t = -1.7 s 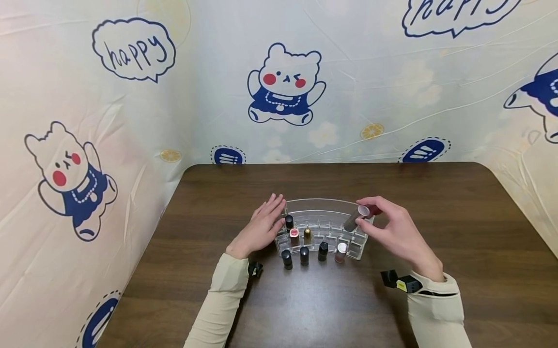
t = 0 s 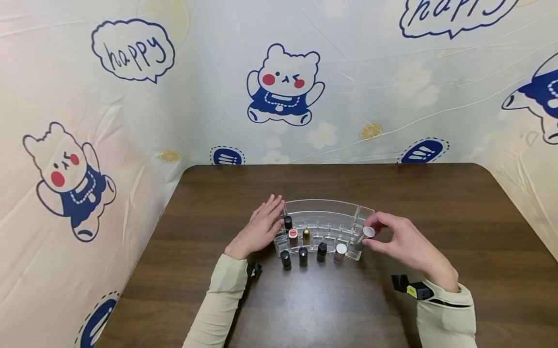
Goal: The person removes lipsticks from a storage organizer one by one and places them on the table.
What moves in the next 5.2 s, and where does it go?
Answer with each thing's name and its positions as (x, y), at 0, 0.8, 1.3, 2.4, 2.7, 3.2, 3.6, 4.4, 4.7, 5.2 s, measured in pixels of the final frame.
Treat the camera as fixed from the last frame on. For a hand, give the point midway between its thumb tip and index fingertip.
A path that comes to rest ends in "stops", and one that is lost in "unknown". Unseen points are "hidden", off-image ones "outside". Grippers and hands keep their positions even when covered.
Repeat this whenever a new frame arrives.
gray lipstick with silver cap: (364, 237) (364, 252) (360, 256) stops
right hand: (357, 237) (357, 252) (353, 255) (350, 259) (349, 259) (350, 260) (350, 260) (349, 258) (352, 248) (339, 225)

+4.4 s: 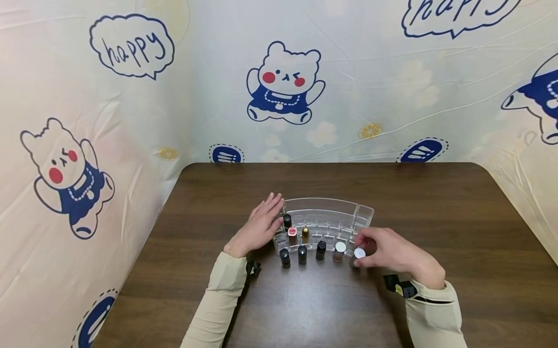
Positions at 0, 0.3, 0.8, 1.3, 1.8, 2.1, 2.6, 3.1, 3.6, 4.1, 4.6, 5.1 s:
right hand: (348, 257) (351, 247) (339, 223) (297, 221) (280, 219) (278, 218) (277, 220) (277, 221) (278, 221) (278, 219) (278, 217) (280, 213)

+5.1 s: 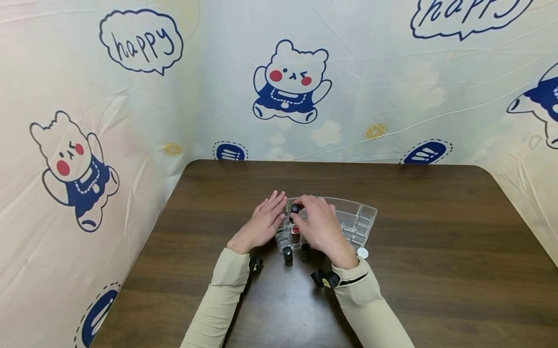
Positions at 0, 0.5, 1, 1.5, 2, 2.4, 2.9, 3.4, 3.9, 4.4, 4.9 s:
black lipstick: (295, 213) (298, 210) (300, 213) (301, 218) (302, 223) (301, 228) (302, 235) (301, 244) (298, 255) (298, 262) (297, 267)
right hand: (284, 211) (289, 207) (290, 209) (292, 213) (293, 218) (292, 224) (294, 232) (291, 245) (289, 256) (290, 264) (287, 268)

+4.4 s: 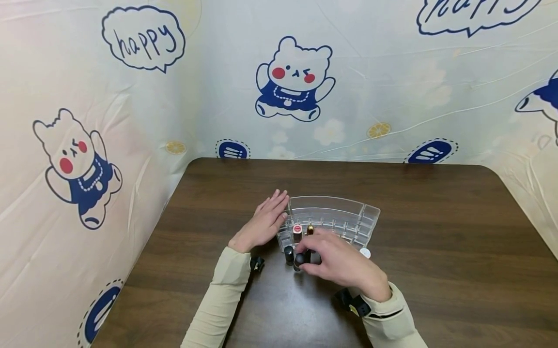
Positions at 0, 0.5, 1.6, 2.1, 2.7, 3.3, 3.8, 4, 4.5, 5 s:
right hand: (291, 264) (289, 268) (288, 269) (289, 268) (289, 269) (289, 271) (293, 264) (299, 251) (317, 225) (297, 224)

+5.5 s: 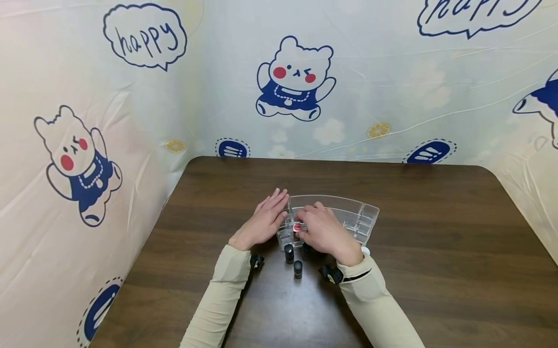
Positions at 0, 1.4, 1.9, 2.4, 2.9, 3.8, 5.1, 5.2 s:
lipstick with red and white top: (297, 231) (298, 231) (299, 227) (300, 222) (304, 218) (316, 217) (325, 240) (325, 243)
right hand: (289, 228) (291, 233) (291, 230) (291, 221) (295, 216) (306, 215) (317, 239) (317, 242)

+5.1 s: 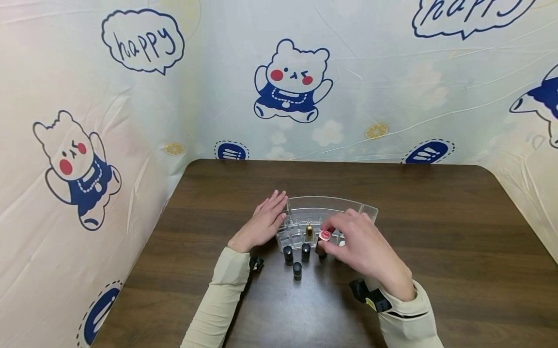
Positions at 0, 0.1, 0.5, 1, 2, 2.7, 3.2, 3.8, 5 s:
lipstick with red and white top: (323, 241) (323, 244) (323, 250) (322, 256) (319, 264) stops
right hand: (315, 240) (315, 243) (314, 250) (314, 257) (310, 267) (309, 269) (310, 270) (309, 269) (311, 241)

